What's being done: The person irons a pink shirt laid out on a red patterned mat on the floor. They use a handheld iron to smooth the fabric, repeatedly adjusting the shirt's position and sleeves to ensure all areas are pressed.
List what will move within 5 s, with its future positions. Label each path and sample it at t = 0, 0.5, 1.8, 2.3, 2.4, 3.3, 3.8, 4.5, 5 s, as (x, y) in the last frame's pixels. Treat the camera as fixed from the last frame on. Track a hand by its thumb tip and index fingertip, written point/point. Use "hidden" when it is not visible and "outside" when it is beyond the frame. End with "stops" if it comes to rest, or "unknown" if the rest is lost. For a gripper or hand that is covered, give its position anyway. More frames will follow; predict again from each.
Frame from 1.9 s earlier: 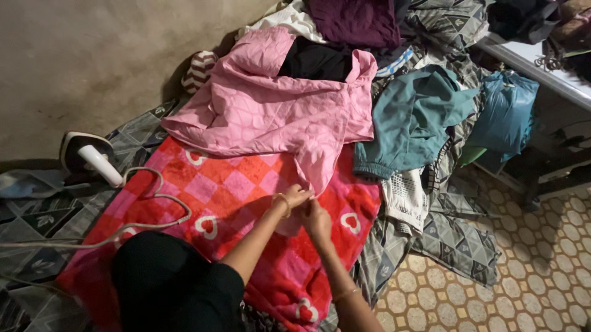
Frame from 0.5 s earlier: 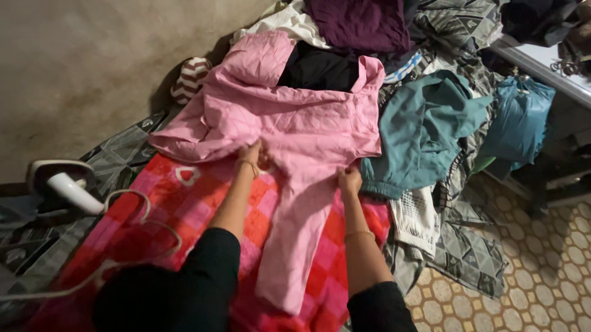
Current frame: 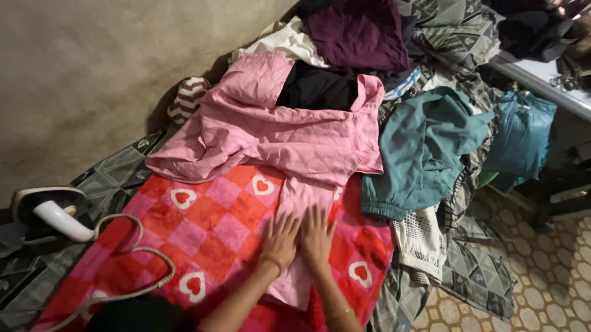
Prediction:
pink shirt: (291, 140) (274, 134) (280, 138) (280, 138) (280, 138) (280, 138) (280, 138) (284, 149) (279, 152)
electric iron with white handle: (54, 215) (54, 215) (289, 270) (293, 283) (304, 291) (305, 274) (293, 254) (331, 277) (288, 290)
left hand: (295, 231)/(297, 209) (267, 254)/(263, 245) (293, 230)/(302, 238) (251, 240)/(243, 232) (249, 232)/(241, 225) (239, 216)/(237, 209) (253, 232)/(255, 228) (290, 292)/(290, 288) (258, 246)/(257, 240)
right hand: (305, 219)/(317, 202) (293, 245)/(304, 227) (297, 247)/(300, 232) (282, 266)/(285, 249) (292, 277)/(290, 262) (296, 259)/(299, 246) (287, 237)/(290, 226) (331, 241)/(352, 228) (294, 263)/(300, 247)

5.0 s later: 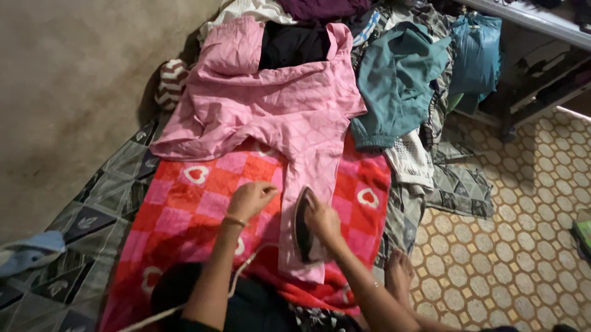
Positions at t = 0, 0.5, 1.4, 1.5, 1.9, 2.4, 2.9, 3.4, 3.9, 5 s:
pink shirt: (275, 106) (275, 106) (275, 106) (275, 106) (275, 106) (275, 106) (275, 106) (288, 109) (285, 136) (273, 132)
electric iron with white handle: (310, 226) (332, 166) (303, 187) (301, 205) (297, 180) (322, 231) (361, 180) (366, 190) (363, 198) (333, 189)
left hand: (277, 195)/(274, 192) (259, 178)/(257, 175) (260, 175)/(258, 172) (261, 175)/(259, 171) (262, 177)/(260, 178) (277, 186)/(277, 194) (303, 212)/(294, 191) (309, 216)/(307, 208) (304, 278)/(300, 273) (242, 176)/(239, 181)
right hand: (310, 205)/(311, 192) (335, 143)/(338, 137) (303, 166)/(306, 159) (301, 183)/(302, 175) (296, 158)/(298, 150) (311, 207)/(308, 195) (360, 154)/(360, 141) (366, 165)/(366, 151) (361, 176)/(362, 163) (332, 167)/(332, 159)

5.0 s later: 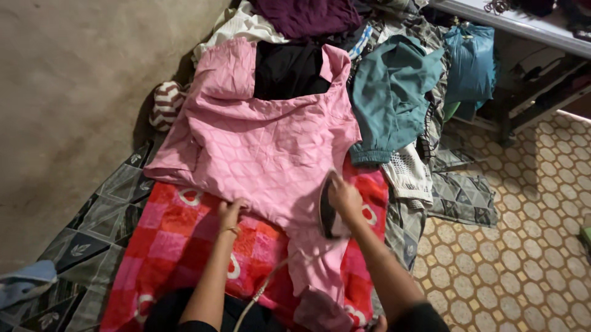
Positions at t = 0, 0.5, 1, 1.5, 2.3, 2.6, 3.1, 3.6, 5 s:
electric iron with white handle: (334, 207) (331, 186) (323, 238) (279, 192) (267, 200) (289, 214) (252, 200) (313, 222) (289, 162)
left hand: (242, 196)/(239, 201) (235, 194)/(237, 201) (222, 197)/(226, 207) (214, 197)/(221, 209) (197, 193)/(197, 203) (196, 195)/(196, 204) (195, 193)/(196, 205) (197, 193)/(197, 206) (209, 190)/(203, 201)
right hand: (332, 184)/(332, 176) (329, 165)/(331, 158) (313, 224)/(310, 215) (267, 180)/(268, 165) (256, 195)/(247, 183) (277, 207)/(268, 197) (242, 195)/(232, 182) (303, 215)/(297, 198) (285, 146)/(291, 134)

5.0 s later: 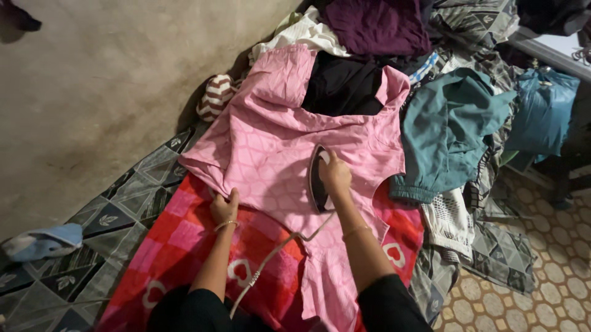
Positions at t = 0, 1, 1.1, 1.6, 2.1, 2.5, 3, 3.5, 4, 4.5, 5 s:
pink shirt: (297, 161) (301, 171) (300, 165) (300, 164) (296, 163) (281, 173) (281, 176) (276, 200) (270, 195) (275, 207) (276, 191)
electric iron with white handle: (322, 179) (355, 231) (353, 227) (363, 195) (354, 274) (412, 258) (424, 252) (439, 261) (345, 241) (348, 262) (332, 224)
left hand: (236, 187)/(228, 196) (244, 190)/(232, 195) (247, 191)/(234, 196) (248, 186)/(236, 198) (238, 190)/(236, 196) (282, 213)/(275, 201) (315, 249)/(314, 245) (348, 262)/(347, 258) (296, 218)/(286, 192) (261, 213)/(242, 192) (253, 197)/(243, 176)
right hand: (322, 162)/(331, 150) (358, 206)/(370, 201) (360, 204)/(372, 197) (367, 171)/(378, 171) (357, 243)/(366, 232) (424, 234)/(440, 220) (437, 227)/(451, 215) (445, 233)/(459, 220) (334, 223)/(341, 204) (340, 245)/(343, 229) (325, 207)/(330, 195)

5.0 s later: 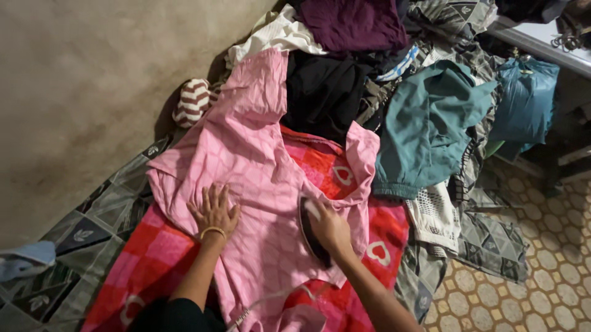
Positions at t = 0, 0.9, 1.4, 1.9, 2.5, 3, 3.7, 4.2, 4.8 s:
pink shirt: (260, 198) (257, 204) (257, 201) (256, 202) (257, 203) (257, 199) (262, 194) (227, 223) (205, 218)
electric iron with white handle: (318, 231) (326, 224) (307, 246) (292, 209) (303, 196) (324, 230) (334, 277) (356, 253) (355, 257)
left hand: (237, 206)/(225, 185) (237, 207)/(224, 186) (238, 205)/(224, 185) (238, 206)/(226, 185) (240, 206)/(226, 186) (239, 205)/(225, 185) (188, 183)/(192, 175) (144, 201)/(141, 198) (351, 164)/(350, 155)
right hand: (310, 213)/(315, 200) (319, 208)/(322, 195) (297, 235)/(294, 217) (284, 192)/(288, 176) (298, 179)/(305, 166) (316, 212)/(321, 199) (322, 259)/(325, 240) (363, 231)/(368, 220) (354, 235)/(366, 225)

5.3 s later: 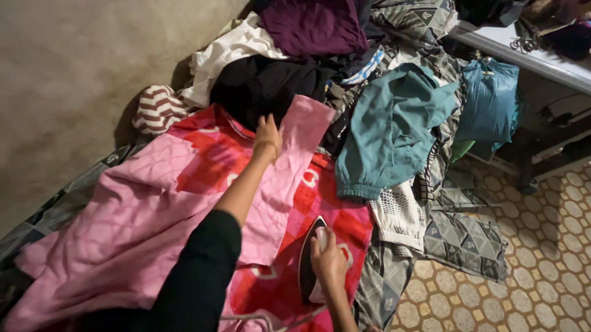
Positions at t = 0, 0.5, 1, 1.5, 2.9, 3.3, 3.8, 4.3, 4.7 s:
pink shirt: (171, 226) (183, 229) (176, 250) (173, 249) (174, 247) (171, 251) (171, 247) (184, 253) (175, 256)
electric iron with white handle: (318, 260) (319, 258) (307, 252) (269, 277) (261, 209) (281, 237) (280, 221) (320, 269) (284, 255)
left hand: (282, 129)/(274, 116) (266, 258)/(276, 240) (256, 291)/(260, 280) (229, 232)/(221, 224) (228, 235)/(225, 230) (229, 239)/(224, 233) (236, 234)/(233, 221) (267, 274)/(272, 270) (239, 240)/(242, 225)
right hand: (314, 239)/(328, 228) (315, 233)/(330, 225) (294, 234)/(307, 214) (261, 262)/(264, 242) (256, 193)/(263, 180) (275, 218)/(280, 204) (274, 202)/(279, 189) (314, 249)/(324, 232) (272, 236)/(281, 217)

